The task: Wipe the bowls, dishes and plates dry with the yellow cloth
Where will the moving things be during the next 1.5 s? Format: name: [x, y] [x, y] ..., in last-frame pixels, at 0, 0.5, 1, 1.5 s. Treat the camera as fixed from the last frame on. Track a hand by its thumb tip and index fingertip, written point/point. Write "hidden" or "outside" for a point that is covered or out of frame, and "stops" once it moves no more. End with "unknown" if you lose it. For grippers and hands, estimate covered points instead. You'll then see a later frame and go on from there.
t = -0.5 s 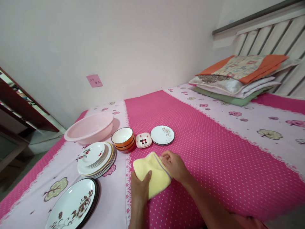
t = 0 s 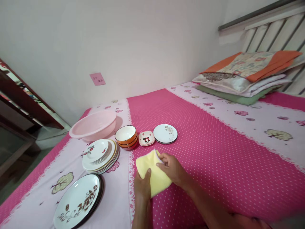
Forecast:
yellow cloth: [153, 172] [151, 171] [150, 165] [150, 165]
right hand: [158, 163]/[158, 162] [153, 192]/[145, 170] [154, 176]/[147, 163] [150, 177]/[147, 164]

